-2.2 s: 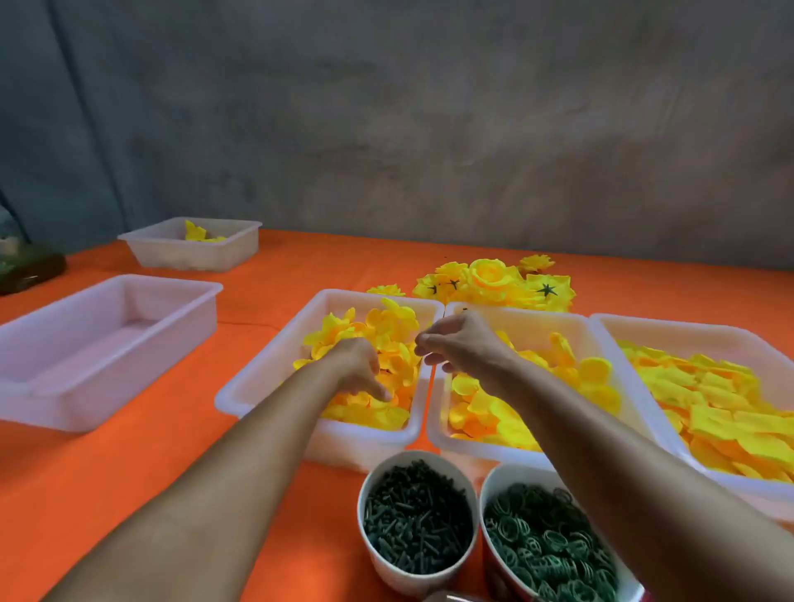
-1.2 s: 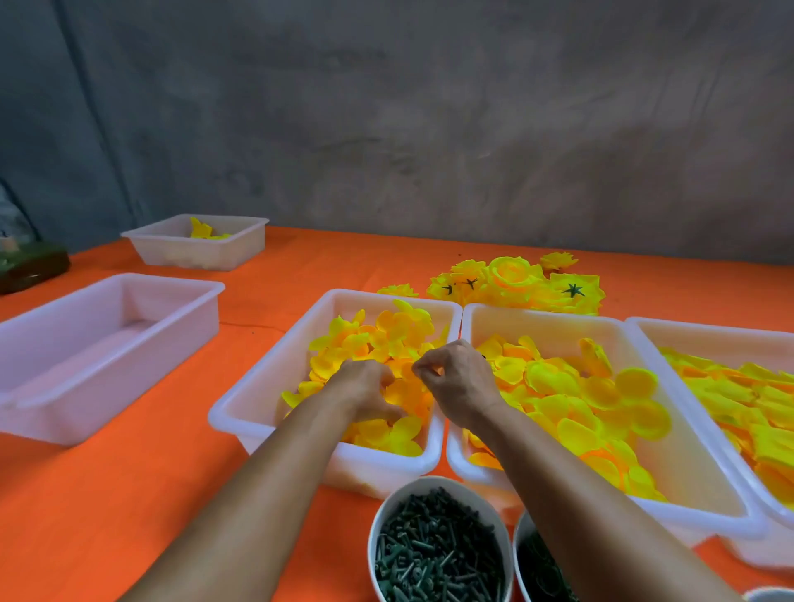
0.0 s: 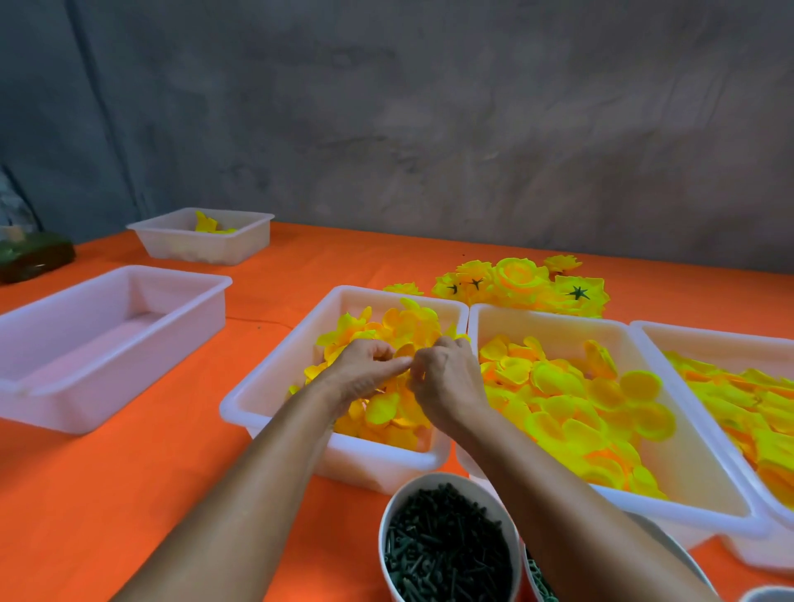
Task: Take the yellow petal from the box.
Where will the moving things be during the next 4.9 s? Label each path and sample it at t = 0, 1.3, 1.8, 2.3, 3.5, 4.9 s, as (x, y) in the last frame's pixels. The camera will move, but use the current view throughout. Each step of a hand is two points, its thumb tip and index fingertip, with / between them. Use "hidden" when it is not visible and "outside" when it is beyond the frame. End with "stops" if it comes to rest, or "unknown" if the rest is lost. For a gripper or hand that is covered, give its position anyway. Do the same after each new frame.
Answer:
small yellow fabric petal: (390, 392) (413, 354) (417, 348) (417, 342) (417, 347) hidden
left hand: (415, 360)/(402, 365) (421, 357)/(407, 348) (411, 335)/(410, 337) (410, 334)/(409, 334) (410, 322)/(407, 337) (399, 368)/(389, 380)
right hand: (413, 363)/(413, 358) (415, 355)/(429, 352) (417, 349)/(416, 358) (435, 322)/(421, 346) (430, 336)/(418, 350) (447, 309)/(437, 325)

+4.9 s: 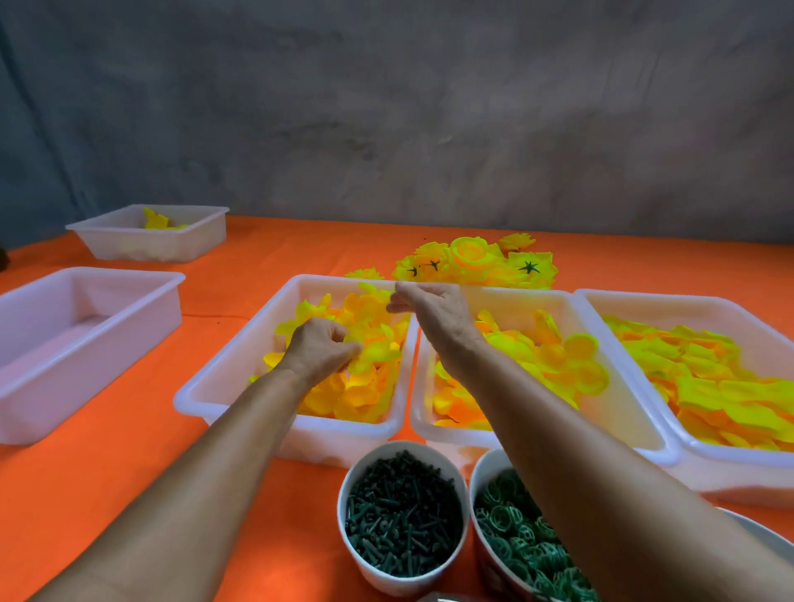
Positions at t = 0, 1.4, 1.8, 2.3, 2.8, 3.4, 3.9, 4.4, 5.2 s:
rounded yellow fabric petal: hidden (507, 390) (506, 368) (507, 346) (502, 345) (508, 351) (498, 342) (492, 346) (477, 314)
rounded yellow fabric petal: hidden hidden hidden hidden hidden hidden hidden (542, 391) (533, 369)
left hand: (358, 349)/(349, 362) (508, 407)/(502, 386) (501, 363)/(498, 361) (499, 346)/(496, 330) (492, 340)/(484, 322) (497, 344)/(492, 337) (496, 328)/(506, 332) (492, 331)/(477, 346) (475, 309)/(479, 324)
right hand: (397, 287)/(388, 303) (509, 397)/(513, 389) (511, 360)/(516, 358) (524, 339)/(530, 333) (520, 347)/(520, 343) (510, 344)/(522, 342) (508, 358)/(500, 337) (500, 346)/(527, 363) (519, 327)/(518, 340)

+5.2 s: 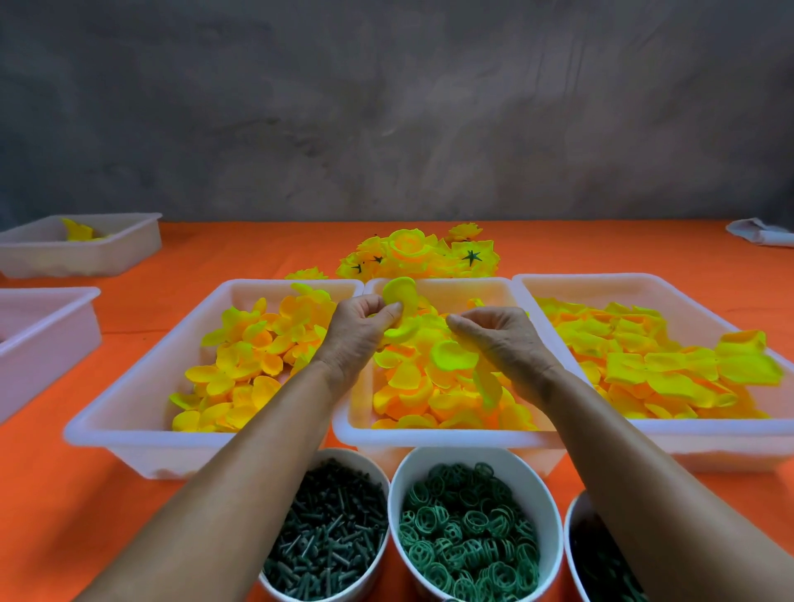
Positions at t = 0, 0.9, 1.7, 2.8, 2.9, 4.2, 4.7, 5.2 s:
rounded yellow fabric petal: (403, 308) (404, 304) (428, 330) (418, 336) (421, 341) (435, 342) (444, 344) hidden
left hand: (402, 303)/(406, 318) (401, 304)/(409, 313) (421, 321)/(422, 317) (413, 315)/(416, 316) (418, 324)/(413, 327) (417, 332)/(417, 322) (428, 345)/(432, 327) (521, 314)/(523, 308)
right hand: (446, 318)/(446, 331) (442, 330)/(444, 349) (442, 331)/(435, 331) (442, 331)/(463, 348) (441, 333)/(471, 349) (468, 325)/(468, 326) (475, 314)/(470, 314) (660, 347)/(660, 329)

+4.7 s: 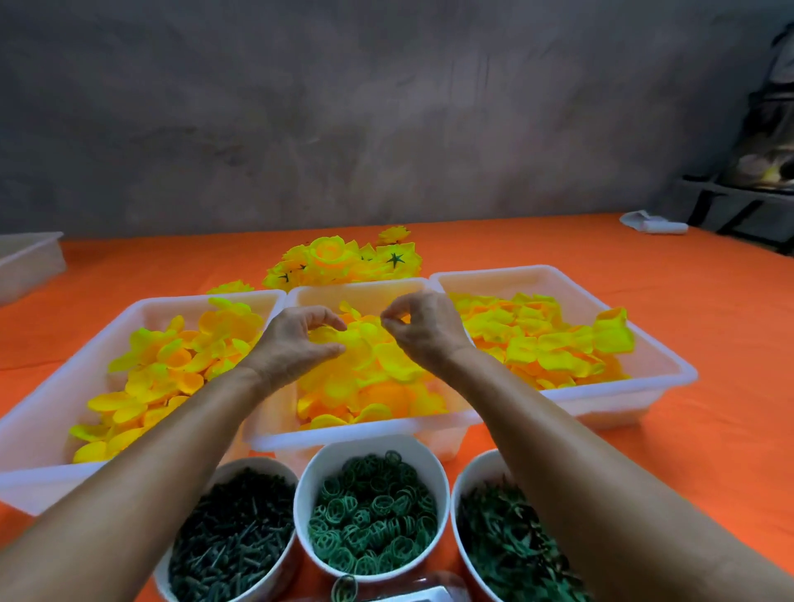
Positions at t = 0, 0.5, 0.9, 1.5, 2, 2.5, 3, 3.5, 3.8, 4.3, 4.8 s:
squarish yellow fabric petal: hidden hidden (537, 340) (480, 320) (482, 326) (473, 335) (478, 350) (466, 334) (466, 339) (463, 337) (458, 335)
left hand: (344, 347)/(347, 330) (425, 311)/(427, 305) (466, 320)/(468, 318) (466, 318)/(462, 314) (476, 318)/(455, 332) (463, 326)/(456, 325) (470, 327)/(464, 327) (445, 305)/(442, 307) (475, 325)/(461, 313) (463, 319)/(454, 314) (458, 307)/(456, 305)
right hand: (385, 314)/(382, 315) (549, 329)/(550, 314) (551, 321)/(540, 305) (485, 310)/(487, 300) (478, 321)/(481, 318) (471, 318)/(467, 311) (469, 330)/(469, 324) (475, 326)/(472, 314) (471, 334)/(470, 318) (473, 316)/(474, 325) (471, 318)/(465, 325)

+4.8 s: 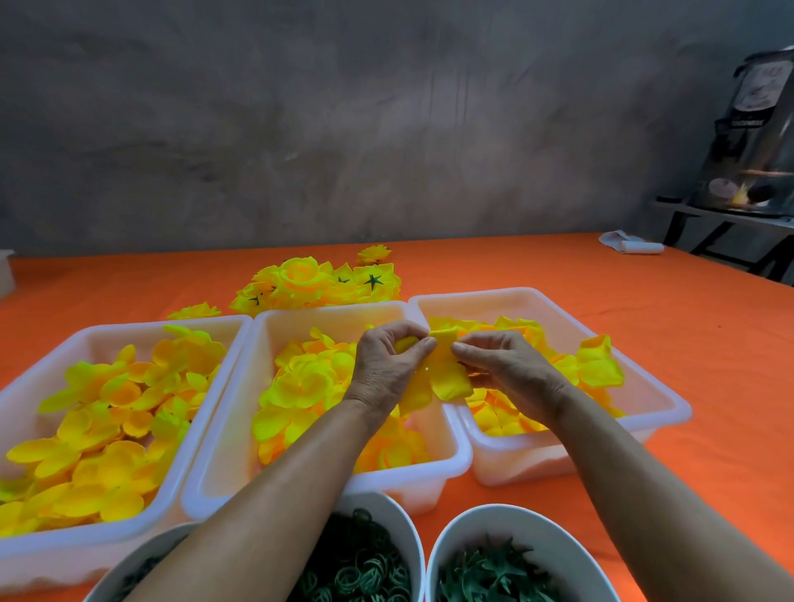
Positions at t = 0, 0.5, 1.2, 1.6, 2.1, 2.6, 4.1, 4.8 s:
squarish yellow fabric petal: (434, 369) (447, 379) (439, 359) (440, 369) (451, 366) (460, 349) (478, 326) (453, 358)
left hand: (434, 337)/(432, 335) (440, 347)/(440, 348) (420, 350)/(414, 340) (439, 348)/(434, 344) (455, 351)/(440, 333) (421, 328)/(420, 329) (455, 344)/(438, 315) (450, 343)/(449, 342)
right hand: (447, 350)/(441, 357) (451, 354)/(457, 349) (452, 352)/(469, 360) (445, 350)/(442, 359) (447, 353)/(452, 357) (464, 325)/(463, 335) (486, 323)/(498, 329) (444, 354)/(455, 355)

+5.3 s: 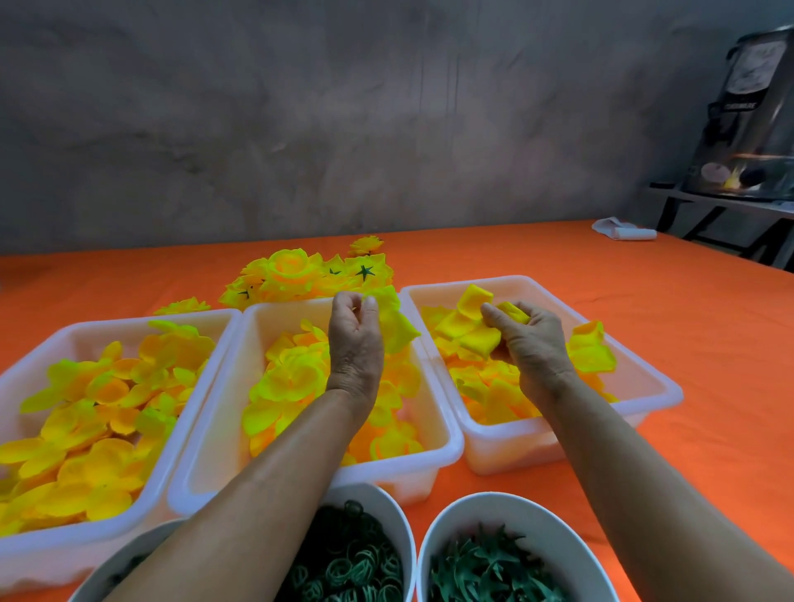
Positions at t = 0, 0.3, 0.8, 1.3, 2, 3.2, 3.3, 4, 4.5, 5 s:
squarish yellow fabric petal: (474, 323) (475, 324) (444, 351) (446, 336) (481, 335) hidden hidden hidden hidden hidden
squarish yellow fabric petal: (392, 319) (412, 333) hidden hidden hidden hidden hidden hidden hidden hidden
squarish yellow fabric petal: hidden hidden hidden hidden hidden (448, 326) (445, 329) (429, 324) (441, 339) (446, 351)
left hand: (369, 293)/(370, 300) (397, 307)/(409, 312) (434, 321)/(439, 323) (430, 329)/(415, 337) (413, 308)/(420, 333) (434, 319)/(421, 310) (435, 324)/(428, 325) (410, 314)/(412, 312) (423, 328)/(422, 332) (438, 327)/(431, 317)
right hand: (479, 306)/(490, 314) (480, 309)/(491, 309) (434, 340)/(449, 350) (453, 322)/(467, 330) (480, 326)/(515, 328) (436, 325)/(454, 298) (432, 327)/(450, 303) (448, 313)/(438, 325) (454, 311)/(450, 318) (440, 333)/(465, 335)

